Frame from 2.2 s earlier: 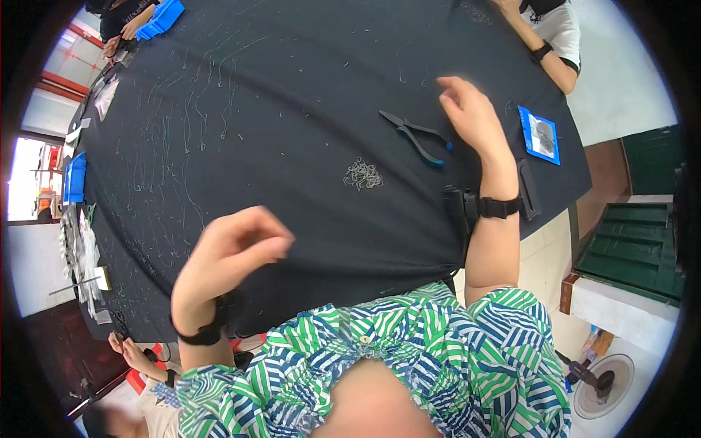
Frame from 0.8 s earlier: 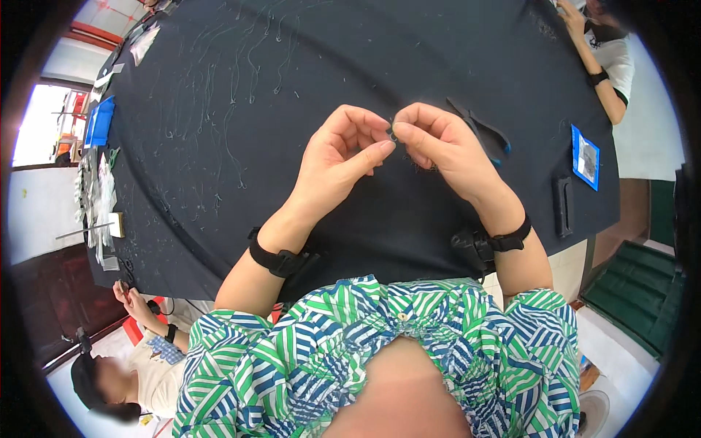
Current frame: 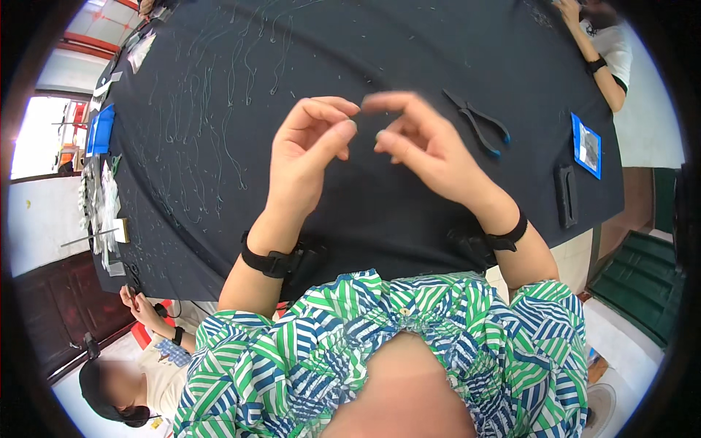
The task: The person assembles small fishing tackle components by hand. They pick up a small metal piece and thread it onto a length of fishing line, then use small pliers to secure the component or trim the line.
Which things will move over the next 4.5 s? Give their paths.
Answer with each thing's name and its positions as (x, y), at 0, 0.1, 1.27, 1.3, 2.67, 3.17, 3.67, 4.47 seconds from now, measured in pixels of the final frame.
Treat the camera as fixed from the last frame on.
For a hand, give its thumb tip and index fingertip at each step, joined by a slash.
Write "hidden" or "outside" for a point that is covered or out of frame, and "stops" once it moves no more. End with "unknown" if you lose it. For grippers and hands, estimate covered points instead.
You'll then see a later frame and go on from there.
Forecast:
green fishing line: (370, 129) (379, 126) (379, 132) (381, 132) (358, 125) stops
left hand: (343, 125)/(342, 120) (312, 110)/(310, 105) (305, 143)/(306, 119) (314, 140)/(317, 111) (351, 123)/(358, 129) stops
right hand: (387, 132)/(378, 115) (368, 177)/(364, 178) (399, 138)/(396, 135) (400, 137)/(396, 134) (413, 148)/(413, 141) (416, 134)/(418, 128) (415, 138)/(415, 133) (416, 127)/(415, 124)

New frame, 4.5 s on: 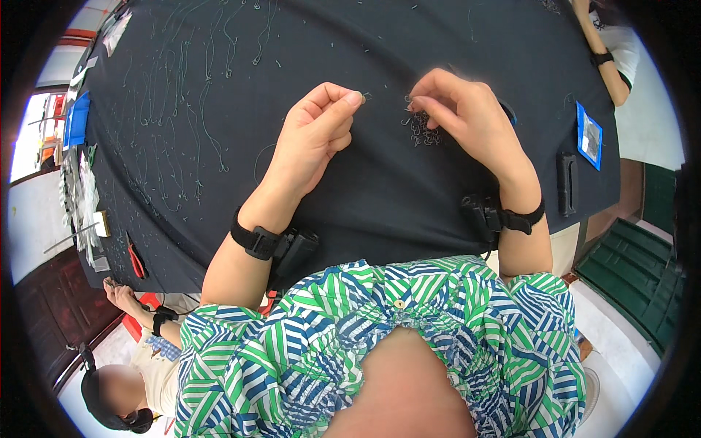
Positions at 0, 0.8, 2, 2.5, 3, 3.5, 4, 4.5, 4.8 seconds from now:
green fishing line: (360, 97) (362, 98) (379, 112) (373, 110) (376, 110) (375, 116) (375, 112) (369, 100) (370, 100)
small metal fishing hook: (409, 103) (398, 95) (378, 103) (375, 103) (378, 106) (399, 83) (382, 104) (382, 99) (377, 101)
left hand: (354, 95)/(361, 103) (353, 96)/(362, 102) (375, 112)/(377, 118) (369, 108)/(372, 116) (367, 108)/(371, 117) (367, 110)/(368, 118) (366, 107)/(371, 115) (361, 98)/(369, 107) (359, 97)/(367, 105)
right hand: (422, 102)/(421, 99) (409, 99)/(409, 92) (392, 106)/(383, 100) (391, 105)/(382, 98) (395, 107)/(389, 99) (411, 93)/(411, 87) (395, 100)/(396, 94) (398, 99)/(402, 93) (393, 103)/(398, 97)

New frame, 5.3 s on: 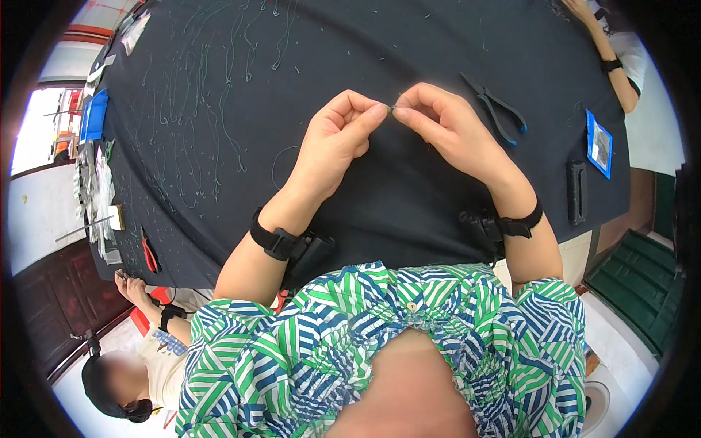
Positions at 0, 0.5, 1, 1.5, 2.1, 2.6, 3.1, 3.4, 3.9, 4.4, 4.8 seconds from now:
green fishing line: (387, 108) (383, 108) (383, 107) (386, 116) (386, 121) (386, 124) (387, 121) (389, 121) (386, 124) (375, 118) (364, 130)
small metal fishing hook: (392, 108) (389, 106) (389, 109) (391, 118) (391, 123) (391, 122) (391, 122) (391, 122) (388, 125) (374, 101) (349, 93)
left hand: (378, 108)/(382, 112) (377, 107)/(381, 114) (377, 106)/(380, 115) (378, 111)/(386, 122) (381, 117)/(387, 129) (384, 121)/(388, 129) (380, 119)/(383, 126) (383, 122)/(383, 127) (380, 122)/(378, 128) (369, 107)/(372, 113) (336, 92)/(347, 94)
right hand: (402, 115)/(401, 115) (399, 114)/(405, 110) (405, 114)/(411, 110) (406, 123)/(412, 119) (402, 128)/(407, 122) (399, 134)/(400, 120) (404, 127)/(404, 118) (405, 124)/(405, 118) (403, 129)/(403, 119) (383, 146)/(372, 107) (387, 139)/(389, 154)

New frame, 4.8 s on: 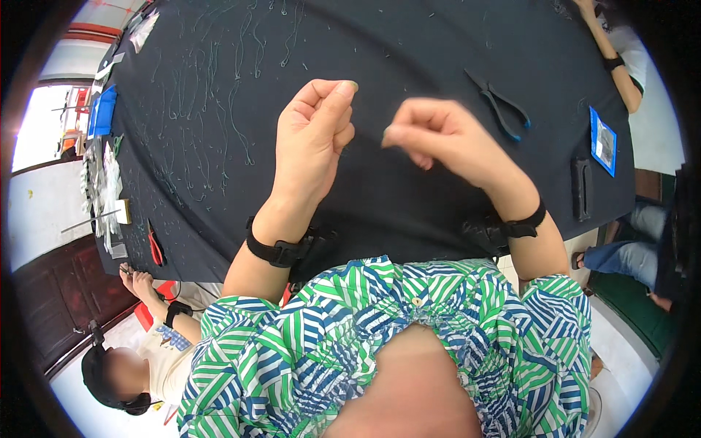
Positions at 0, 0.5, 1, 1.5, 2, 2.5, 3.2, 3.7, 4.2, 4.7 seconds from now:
green fishing line: (370, 123) (384, 187) (408, 102) (401, 129) (421, 119) (402, 138) (403, 122) (402, 124) (404, 114) (407, 123)
small metal fishing hook: (356, 87) (363, 86) (357, 89) (393, 116) (392, 122) (393, 115) (402, 121) (400, 122) (397, 114) (406, 122)
left hand: (344, 86)/(354, 88) (352, 86)/(358, 93) (349, 89)/(351, 95) (387, 114)/(385, 121) (387, 123)/(384, 127) (388, 116)/(388, 119) (397, 125)/(395, 128) (394, 126)/(388, 130) (391, 119)/(389, 122) (396, 124)/(398, 123)
right hand: (393, 131)/(395, 147) (380, 143)/(379, 159) (523, 51)/(517, 60) (437, 93)/(429, 75) (458, 75)/(452, 73) (424, 103)/(424, 99) (414, 120)/(416, 116) (414, 126)/(416, 121) (420, 117)/(421, 111) (419, 120)/(419, 117)

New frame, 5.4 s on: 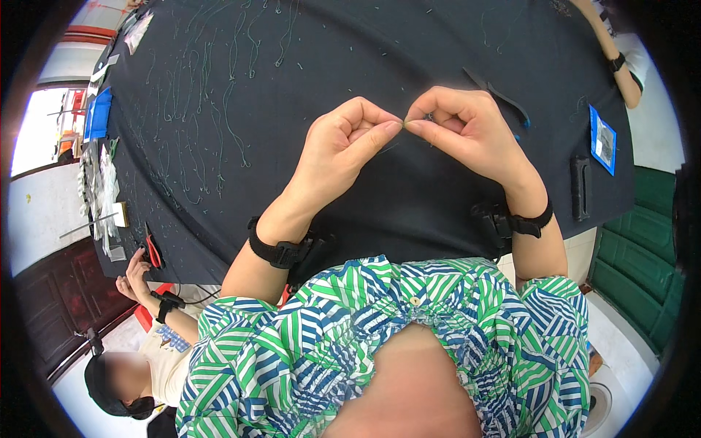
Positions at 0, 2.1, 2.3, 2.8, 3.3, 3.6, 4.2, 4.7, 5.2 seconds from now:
green fishing line: (402, 127) (394, 146) (393, 146) (396, 144) (397, 143) (395, 142) (393, 142) (386, 123) (381, 120)
small metal fishing hook: (401, 124) (389, 120) (389, 119) (391, 119) (391, 120) (391, 121) (384, 119) (382, 117) (378, 114)
right hand: (417, 127)/(417, 122) (401, 131)/(401, 117) (402, 130)/(403, 118) (406, 127)/(406, 119) (408, 126)/(408, 117) (409, 124)/(408, 119) (404, 128)/(396, 105) (399, 119)/(388, 113) (386, 119)/(381, 122)

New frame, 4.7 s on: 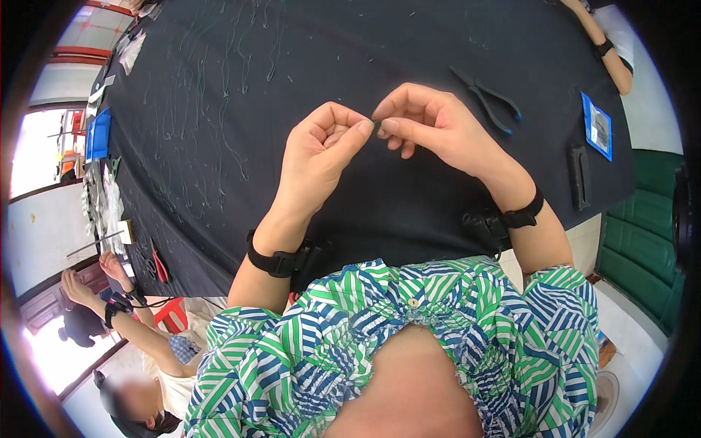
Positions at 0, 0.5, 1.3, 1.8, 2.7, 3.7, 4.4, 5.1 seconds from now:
green fishing line: (377, 129) (371, 126) (372, 129) (372, 135) (376, 131) (362, 134) (377, 127) (373, 128)
small metal fishing hook: (372, 124) (368, 120) (370, 125) (368, 125) (378, 133) (363, 118) (381, 135) (373, 127)
left hand: (367, 124)/(366, 127) (358, 118)/(360, 124) (366, 129)/(359, 133) (364, 126)/(360, 129) (372, 140)/(363, 142) (357, 122)/(352, 126) (372, 142)/(363, 139) (367, 136)/(363, 132)
right hand: (389, 124)/(379, 119) (377, 125)/(373, 128) (387, 128)/(388, 119) (374, 132)/(382, 136) (388, 129)/(389, 118) (374, 148)/(376, 145) (379, 120)/(378, 118) (387, 138)/(386, 129)

